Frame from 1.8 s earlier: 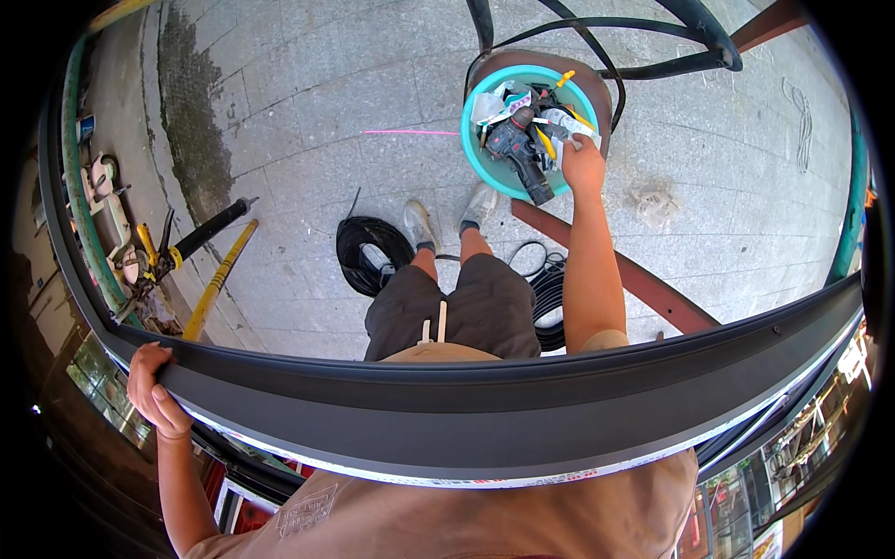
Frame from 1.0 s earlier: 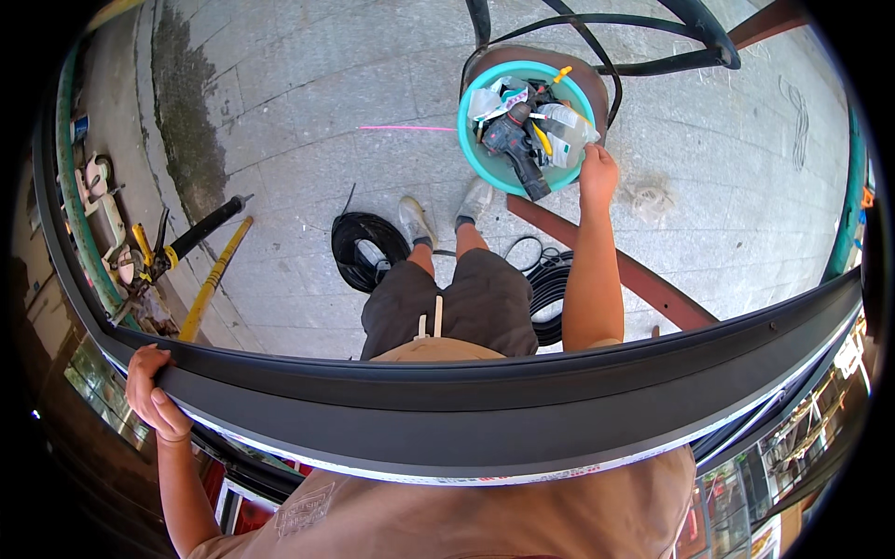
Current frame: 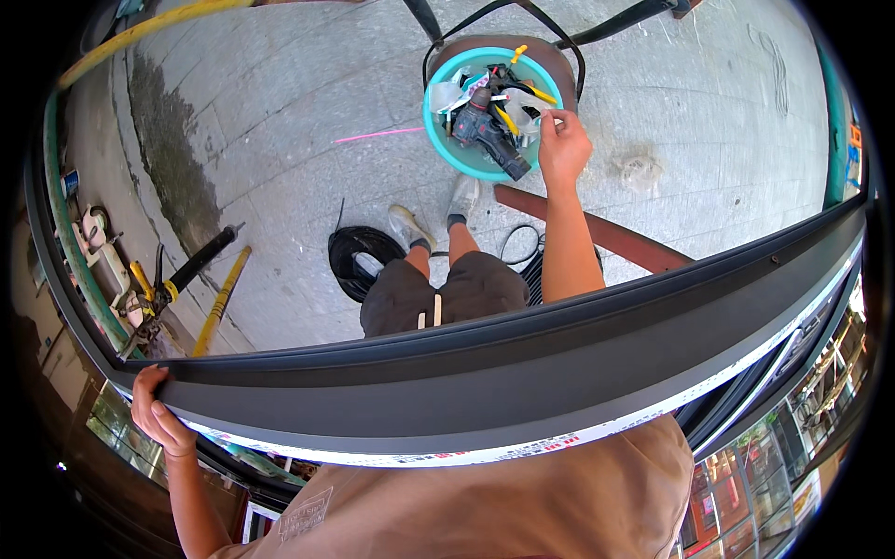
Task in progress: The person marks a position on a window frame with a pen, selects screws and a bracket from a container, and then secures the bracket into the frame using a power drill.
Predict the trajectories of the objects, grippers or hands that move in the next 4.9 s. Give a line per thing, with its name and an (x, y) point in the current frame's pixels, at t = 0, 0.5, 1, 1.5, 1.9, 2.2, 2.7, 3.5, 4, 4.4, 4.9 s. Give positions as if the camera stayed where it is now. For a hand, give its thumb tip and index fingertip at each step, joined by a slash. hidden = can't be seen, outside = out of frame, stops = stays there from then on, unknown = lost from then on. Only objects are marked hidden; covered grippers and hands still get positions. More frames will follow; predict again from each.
small clear plastic bag: (527, 116) (525, 104) (520, 99) (526, 104) stops
small black bracket: hidden hidden hidden hidden hidden hidden hidden hidden hidden (510, 142) (531, 147)
right hand: (547, 114)/(551, 118) (531, 122)/(530, 121) (534, 103)/(539, 110) (540, 108)/(545, 108) (490, 141)/(494, 138) (453, 133)/(454, 134) (445, 135)/(447, 136) (442, 139)/(446, 140) (452, 130)/(456, 124) (518, 136)/(512, 142) (543, 131)/(532, 145)

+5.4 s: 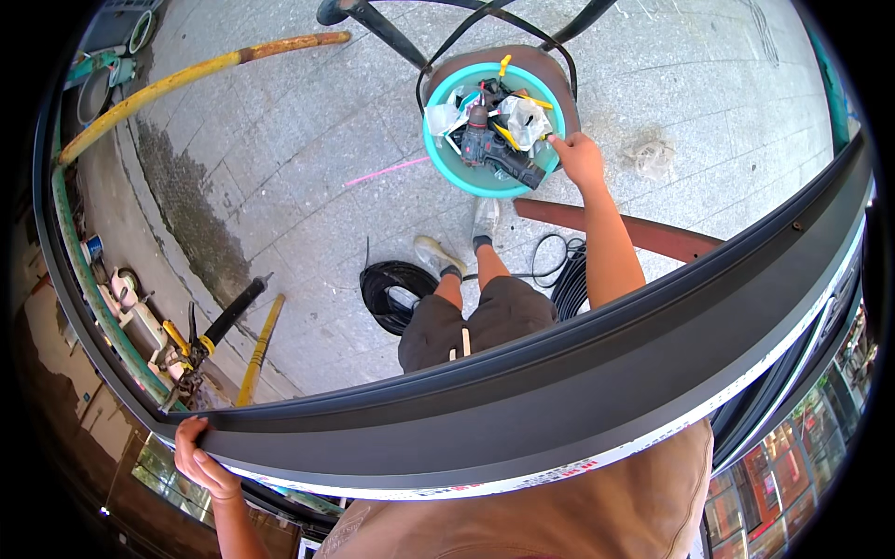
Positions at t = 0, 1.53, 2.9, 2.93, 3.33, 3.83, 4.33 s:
yellow T-handle hex key: hidden (513, 254) (256, 482) (258, 482) (253, 478) (223, 477) (172, 482)
small black bracket: hidden hidden hidden hidden (237, 467) (221, 465) (207, 463)
left hand: (198, 449)/(201, 426) (217, 410)/(213, 401) (238, 468)/(212, 464) (240, 467)/(215, 464) (235, 472)/(210, 456) (221, 464)/(204, 460) (204, 467)/(190, 451)
right hand: (556, 139)/(561, 146) (522, 252)/(525, 247) (243, 478)/(236, 479) (244, 478)/(237, 479) (227, 498)/(218, 497) (244, 490)/(227, 493) (177, 487)/(168, 478)

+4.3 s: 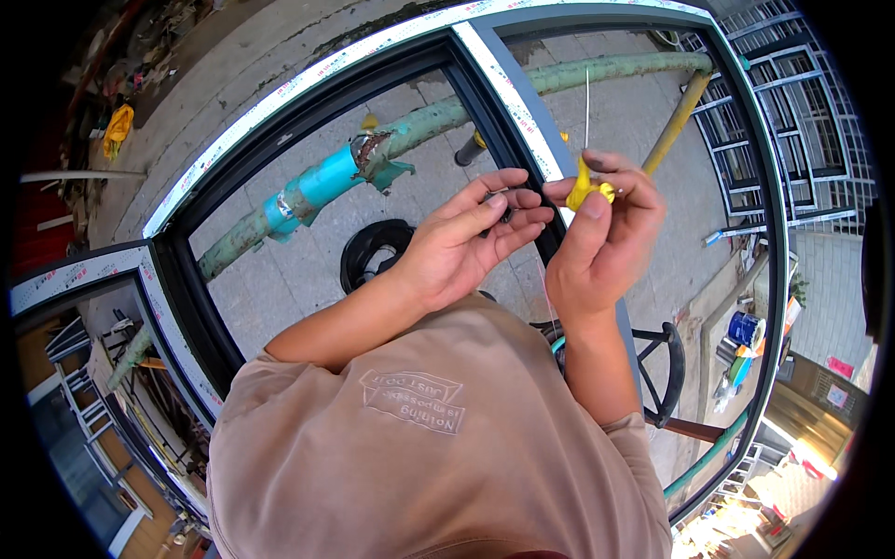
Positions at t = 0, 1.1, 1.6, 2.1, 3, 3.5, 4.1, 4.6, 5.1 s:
yellow T-handle hex key: (585, 182) (560, 181) (572, 183) (550, 192) (566, 195) stops
small black bracket: (499, 204) (505, 158) (518, 151) (514, 167) (527, 161) (411, 55) (431, 47) (426, 53) (433, 45)
left hand: (497, 196)/(525, 177) (507, 168)/(538, 122) (505, 142)/(546, 123) (488, 115)/(552, 133) (512, 163)/(528, 162) (415, 64)/(403, 49) (425, 53)/(420, 42) (426, 59)/(416, 50) (420, 52)/(423, 41)
right hand: (579, 193)/(592, 180) (531, 177)/(540, 155) (536, 178)/(551, 150) (511, 197)/(528, 148) (525, 181)/(549, 163) (529, 175)/(543, 166) (532, 176)/(545, 168) stops

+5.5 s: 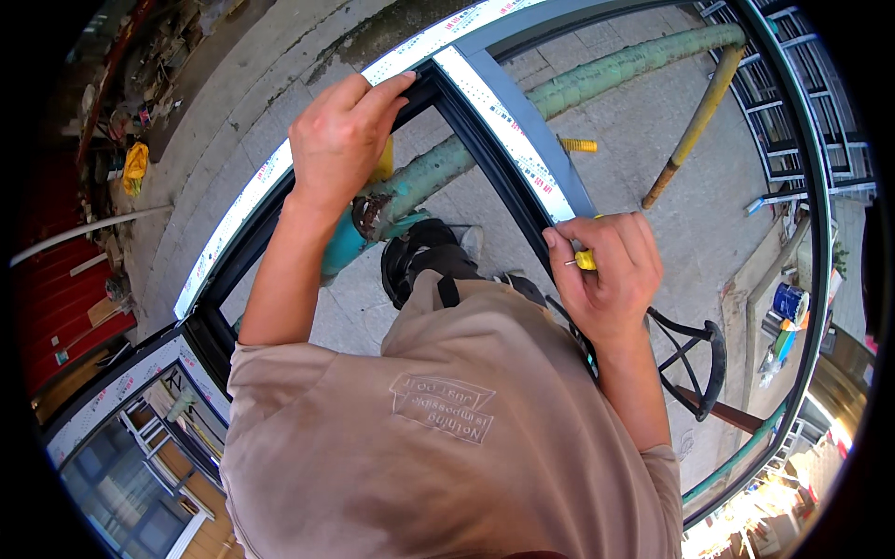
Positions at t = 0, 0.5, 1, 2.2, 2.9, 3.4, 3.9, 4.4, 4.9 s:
yellow T-handle hex key: (585, 259) (581, 258) (582, 257) (598, 258) (593, 258) (602, 257) (627, 231) (537, 117) (449, 43)
small black bracket: (418, 81) (413, 85) (408, 85) (416, 78) (407, 81) (411, 82) (418, 83) (433, 77) (437, 73)
left hand: (397, 99)/(408, 80) (389, 103)/(421, 74) (391, 101)/(426, 69) (404, 87)/(377, 61) (396, 91)/(377, 60) (411, 95)/(381, 59) (413, 89)/(383, 57) (428, 82)/(395, 61) (428, 85)/(405, 62)
right hand: (557, 235)/(570, 233) (556, 235)/(570, 233) (556, 234)/(569, 233) (566, 232)/(580, 233) (565, 234)/(579, 233) (569, 234)/(583, 229) (611, 228)/(618, 201) (533, 141)/(512, 89) (458, 59)/(428, 37)

